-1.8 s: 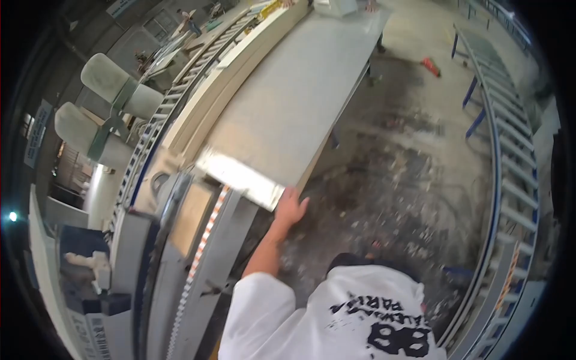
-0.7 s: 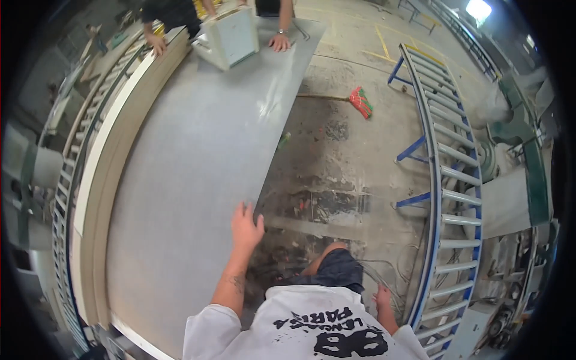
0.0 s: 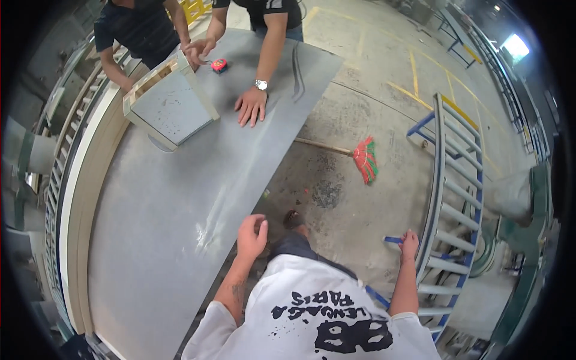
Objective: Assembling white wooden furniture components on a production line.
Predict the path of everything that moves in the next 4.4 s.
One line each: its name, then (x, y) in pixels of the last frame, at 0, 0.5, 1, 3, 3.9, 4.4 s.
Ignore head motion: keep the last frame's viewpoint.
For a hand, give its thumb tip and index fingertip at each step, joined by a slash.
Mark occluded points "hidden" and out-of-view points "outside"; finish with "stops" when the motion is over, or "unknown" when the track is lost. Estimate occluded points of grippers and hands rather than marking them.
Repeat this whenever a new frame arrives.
white L-shaped wooden frame corner: (171, 103) (171, 103) (171, 103) (177, 118) stops
left hand: (266, 224)/(264, 217) (225, 198)/(224, 201) (250, 158)/(235, 162) (176, 68)/(167, 69) (175, 71)/(166, 73) (179, 68)/(168, 70)
right hand: (406, 229)/(403, 230) (357, 99)/(358, 98) (298, 89)/(296, 80) (288, 102)/(301, 111) (291, 106)/(303, 115) (290, 112)/(302, 119)

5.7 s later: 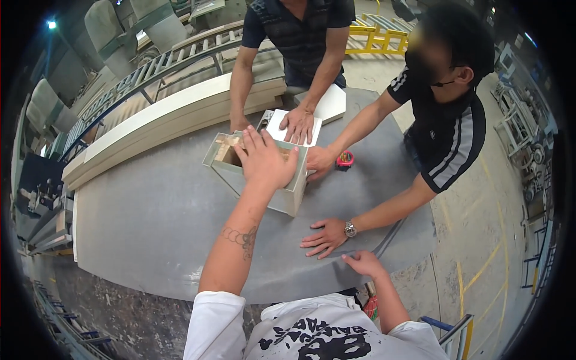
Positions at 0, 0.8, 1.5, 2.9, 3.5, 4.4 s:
white L-shaped wooden frame corner: (273, 164) (256, 174) (255, 169) (299, 168) (285, 168) (282, 166)
left hand: (292, 148)/(258, 129) (293, 145)/(283, 138) (312, 182)/(290, 161) (280, 163)/(274, 158) (275, 162)/(268, 153) (278, 166)/(272, 158)
right hand: (341, 257)/(355, 264) (341, 255)/(356, 261) (333, 256)/(356, 259) (334, 252)/(354, 257) (294, 195)/(298, 178) (297, 199)/(297, 178)

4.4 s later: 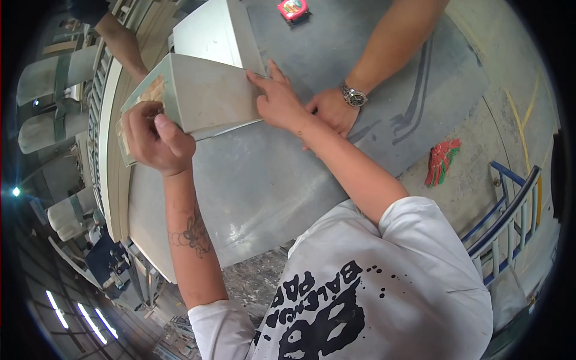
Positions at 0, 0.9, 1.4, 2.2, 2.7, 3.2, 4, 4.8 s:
white L-shaped wooden frame corner: (200, 85) (184, 99) (173, 119) (178, 127) (189, 123) (195, 126) (191, 133) (191, 138)
left hand: (163, 111)/(159, 104) (167, 109)/(164, 103) (174, 100)/(156, 107) (163, 204)/(169, 184) (159, 207)/(168, 189) (166, 201)/(174, 200) (146, 188)/(144, 181) (165, 174)/(144, 169)
right hand: (265, 96)/(249, 72) (192, 104)/(195, 52) (217, 123)/(194, 52) (220, 198)/(212, 135) (262, 46)/(268, 32) (255, 46)/(290, 36) (263, 101)/(284, 68) (278, 92)/(287, 80)

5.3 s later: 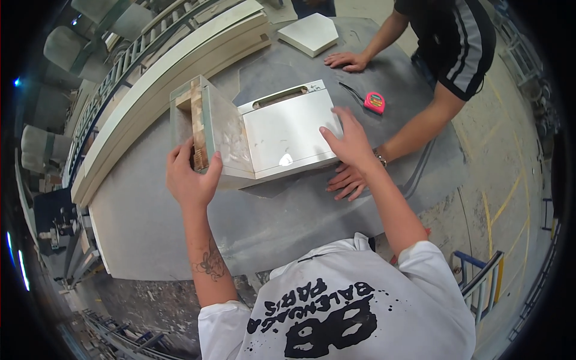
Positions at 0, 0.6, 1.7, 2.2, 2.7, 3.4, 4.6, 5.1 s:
white L-shaped wooden frame corner: (248, 137) (251, 139) (248, 144) (247, 140) (247, 139) (236, 139) (230, 142) (229, 144)
left hand: (216, 155)/(192, 139) (224, 149)/(201, 136) (220, 147)/(199, 134) (220, 152)/(199, 138) (232, 164)/(195, 137) (192, 160)/(177, 127) (172, 127)/(153, 115) (173, 127)/(154, 119)
right hand: (322, 130)/(338, 111) (300, 110)/(311, 88) (274, 128)/(288, 98) (268, 123)/(279, 104) (314, 109)/(322, 94) (301, 149)/(317, 125) (279, 197)/(282, 179) (285, 188)/(287, 182)

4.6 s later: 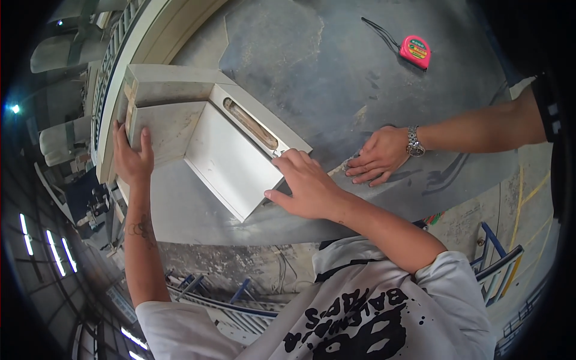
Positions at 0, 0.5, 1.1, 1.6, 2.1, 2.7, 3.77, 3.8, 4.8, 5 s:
white L-shaped wooden frame corner: (205, 130) (204, 133) (202, 138) (202, 137) (206, 132) (202, 134) (186, 135) (186, 137) (191, 137) (193, 138)
small white angled wooden panel: outside outside outside outside outside outside outside outside (241, 25) (224, 79)
left hand: (143, 128)/(121, 122) (144, 128)/(123, 125) (145, 125)/(125, 127) (144, 126)/(124, 126) (141, 126)/(119, 124) (147, 127)/(123, 124) (154, 123)/(130, 124) (153, 123)/(128, 124) (152, 118)/(128, 119) (151, 117)/(127, 117)
right hand: (270, 193)/(278, 165) (279, 181)/(283, 170) (293, 168)/(289, 161) (290, 171)/(287, 166) (290, 172)/(287, 169) (292, 197)/(280, 161) outside outside (252, 64)/(257, 31) (241, 140)/(249, 113)

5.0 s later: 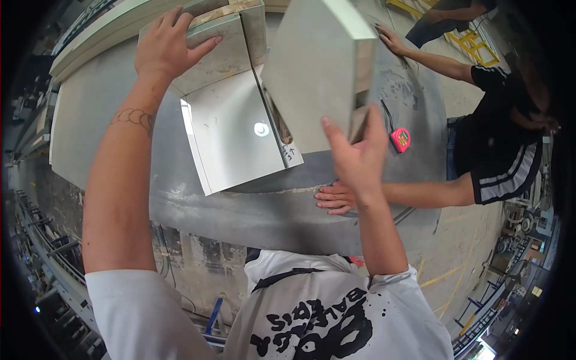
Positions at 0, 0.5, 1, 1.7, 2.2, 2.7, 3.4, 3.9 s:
white L-shaped wooden frame corner: (223, 88) (202, 99) (217, 90) (213, 90) (213, 90) (216, 88) stops
small white angled wooden panel: (320, 74) (254, 77) (290, 57) (261, 49) (260, 48) (275, 47) (318, 135) (285, 110)
left hand: (212, 38)/(188, 18) (195, 41)/(184, 19) (201, 46)/(181, 25) (210, 44)/(186, 23) (208, 46)/(185, 25) (209, 43)/(187, 21) (212, 42)/(188, 22) (215, 42)/(188, 24)
right hand: (328, 120)/(341, 109) (261, 143)/(285, 98) (275, 120)/(306, 83) (263, 106)/(289, 68) (265, 102)/(288, 61) (288, 101)/(288, 77) (332, 148)/(343, 119) (285, 161)/(303, 117)

